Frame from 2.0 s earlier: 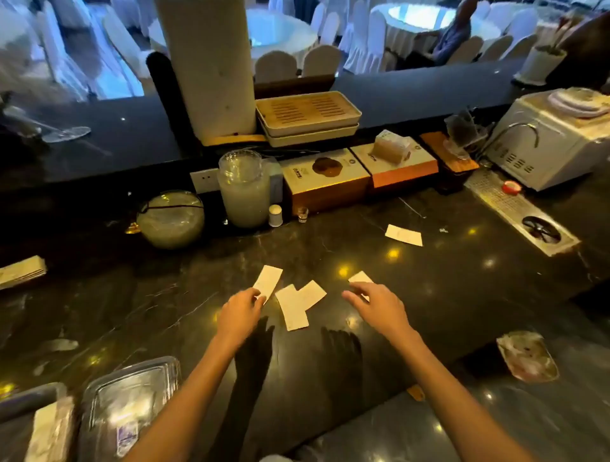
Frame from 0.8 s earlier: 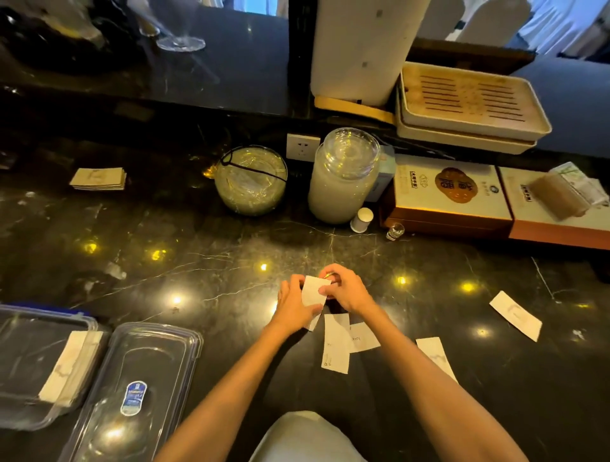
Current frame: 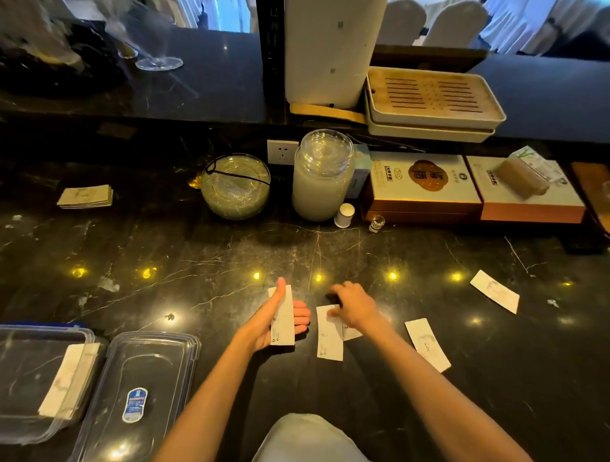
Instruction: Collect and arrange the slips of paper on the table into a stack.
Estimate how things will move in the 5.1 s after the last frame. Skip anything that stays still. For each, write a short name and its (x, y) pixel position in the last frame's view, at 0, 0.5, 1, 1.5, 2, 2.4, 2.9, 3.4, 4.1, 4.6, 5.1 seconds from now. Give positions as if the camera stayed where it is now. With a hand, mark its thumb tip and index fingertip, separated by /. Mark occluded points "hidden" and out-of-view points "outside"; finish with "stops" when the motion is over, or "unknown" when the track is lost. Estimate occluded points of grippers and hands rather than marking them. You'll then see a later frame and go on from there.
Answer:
white paper slip: (330, 332) (333, 322) (312, 316) (300, 315) (300, 316) hidden hidden hidden hidden hidden hidden
white paper slip: (352, 331) (352, 331) (352, 331) (352, 331) (356, 322) (376, 330) (384, 330) (383, 351) hidden hidden hidden
white paper slip: (428, 345) (428, 345) (428, 345) (428, 345) (428, 345) (428, 345) (434, 348) (437, 346) (504, 355) (523, 358) (484, 353)
left hand: (287, 282)/(308, 310) (283, 281)/(299, 301) (303, 274)/(334, 292) (305, 280)/(323, 306) (309, 279)/(320, 307) (374, 281)/(401, 320) (386, 291)/(392, 301) (379, 304)/(389, 318) (502, 301)/(517, 331) (528, 308)/(523, 329) (475, 305)/(481, 322)
right hand: (329, 313)/(329, 293) (343, 307)/(340, 300) (319, 292)/(317, 286) (343, 295)/(336, 287) (367, 312)/(362, 310) (376, 315)/(376, 299) (443, 331)/(451, 330) (446, 354)/(449, 344) (504, 327)/(494, 313) (528, 303)/(515, 289) (523, 307)/(528, 295)

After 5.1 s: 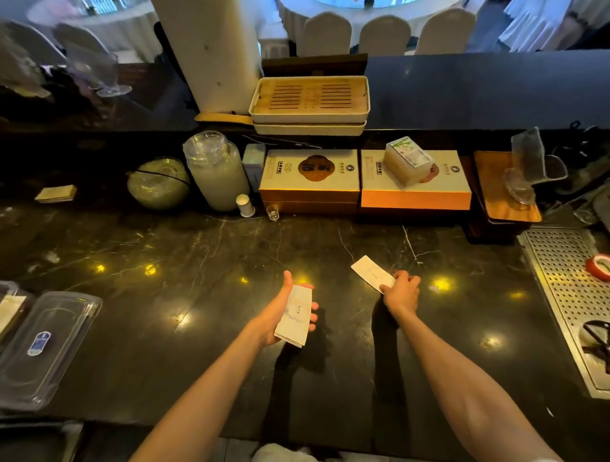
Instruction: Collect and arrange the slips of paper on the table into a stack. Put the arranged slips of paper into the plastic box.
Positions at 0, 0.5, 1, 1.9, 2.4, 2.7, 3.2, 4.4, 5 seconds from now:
white paper slip: (295, 315) (256, 327) hidden hidden hidden hidden hidden hidden hidden
white paper slip: (374, 274) (299, 292) (201, 320) (170, 307) (169, 319) (167, 318) (72, 261) (81, 203) (76, 210)
left hand: (291, 272)/(313, 292) (255, 279)/(291, 305) (178, 278)/(213, 307) (135, 313)/(142, 295) (137, 330)/(145, 309) (130, 333)/(145, 307) (34, 266)/(40, 254) (56, 196)/(55, 195) (45, 208)/(44, 190)
right hand: (384, 287)/(397, 277) (308, 277)/(299, 270) (193, 297)/(184, 285) (167, 307)/(164, 287) (165, 325)/(164, 304) (160, 321)/(160, 299) (40, 264)/(52, 243) (64, 192)/(73, 189) (72, 211)/(61, 189)

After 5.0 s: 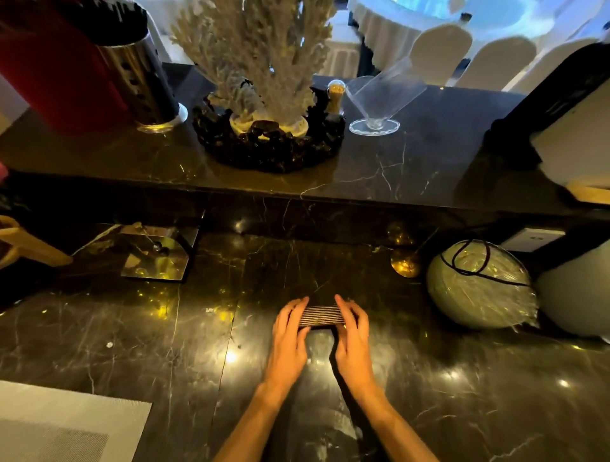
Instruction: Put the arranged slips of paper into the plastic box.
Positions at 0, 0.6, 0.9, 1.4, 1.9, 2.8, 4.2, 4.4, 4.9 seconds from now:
white paper slip: (321, 315) (318, 314) (317, 312) (315, 315) (324, 435) hidden outside outside outside
stack of paper slips: (321, 319) (318, 315) (317, 313) (315, 317) (324, 449) hidden outside outside outside
left hand: (304, 325)/(308, 297) (303, 329)/(310, 295) (302, 326)/(309, 295) (298, 328)/(308, 302) (309, 423)/(298, 404) outside outside outside outside
right hand: (340, 328)/(337, 296) (332, 333)/(328, 298) (331, 334)/(326, 298) (326, 326)/(326, 304) outside unknown

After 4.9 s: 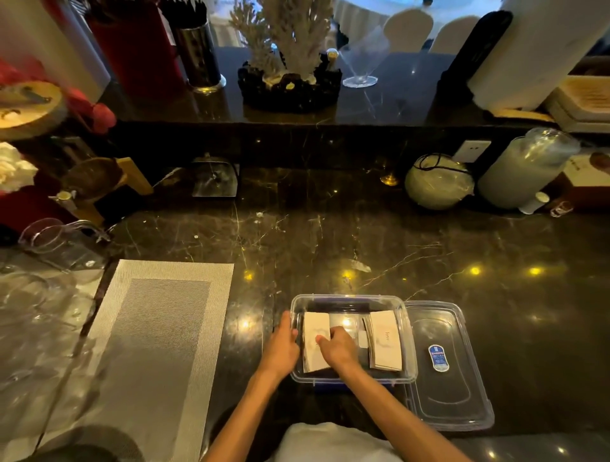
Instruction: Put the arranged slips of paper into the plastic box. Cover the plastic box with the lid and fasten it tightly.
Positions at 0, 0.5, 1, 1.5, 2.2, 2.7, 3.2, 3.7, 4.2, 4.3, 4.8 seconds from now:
left hand: (296, 337)/(301, 315) (297, 334)/(298, 312) (299, 332)/(300, 313) (300, 332)/(297, 310) (299, 333)/(296, 308) (296, 333)/(293, 307) (297, 331)/(293, 308) (304, 331)/(285, 306) (424, 294)/(423, 291) (434, 304)/(433, 300) (436, 322)/(432, 306)
right hand: (319, 334)/(323, 333) (310, 335)/(314, 333) (320, 332)/(312, 338) (320, 333)/(311, 338) (316, 335)/(307, 337) (361, 324)/(356, 321) (358, 336)/(357, 334) (362, 340)/(357, 339) (477, 387)/(472, 375) (485, 416)/(484, 408) (472, 431)/(468, 427)

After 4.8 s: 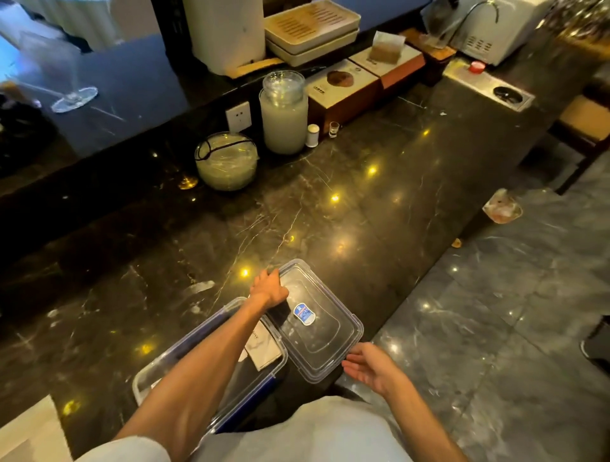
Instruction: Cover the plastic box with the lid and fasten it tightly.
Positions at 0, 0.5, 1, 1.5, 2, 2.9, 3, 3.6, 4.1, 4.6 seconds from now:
clear plastic lid with blue label: (307, 318) (305, 267) (198, 332) (211, 367) (215, 368) stops
left hand: (284, 291)/(278, 277) (254, 249)/(248, 236) (133, 376)/(119, 367) (145, 418)/(137, 401) (152, 417)/(146, 405) (198, 348)/(186, 328) (197, 344)/(186, 320) (196, 338)/(190, 315) (236, 439)/(208, 402) (212, 451)/(202, 398)
right hand: (348, 356)/(344, 355) (355, 288)/(351, 268) (245, 299)/(241, 272) (258, 332)/(253, 304) (262, 333)/(255, 305) (227, 366)/(207, 338) (227, 367)/(207, 339) (226, 368)/(207, 340) (268, 415)/(248, 379) (262, 400)/(246, 374)

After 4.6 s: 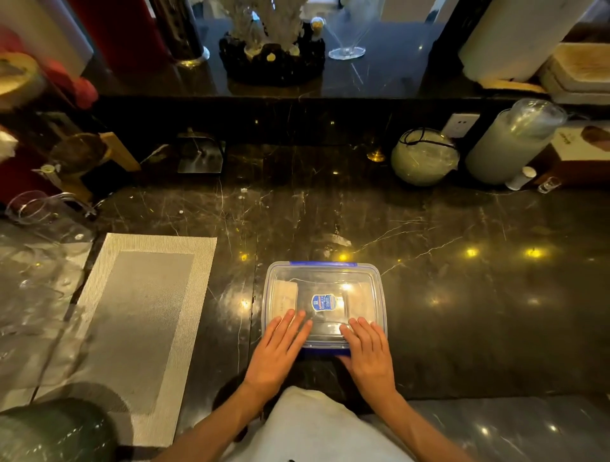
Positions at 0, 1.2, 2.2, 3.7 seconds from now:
white paper slip: (283, 302) (283, 302) (284, 287) (287, 148)
stack of paper slips: (283, 303) (283, 303) (284, 288) (287, 148)
stack of paper slips: (360, 303) (360, 303) (358, 288) (341, 149)
clear plastic box with blue clips: (324, 309) (324, 309) (323, 292) (316, 148)
clear plastic lid with blue label: (324, 305) (325, 305) (323, 288) (316, 142)
left hand: (283, 358)/(304, 317) (269, 319)/(251, 297) (313, 328)/(304, 298) (308, 167)/(303, 149)
right hand: (339, 357)/(345, 327) (398, 322)/(403, 306) (339, 327)/(347, 294) (327, 165)/(332, 146)

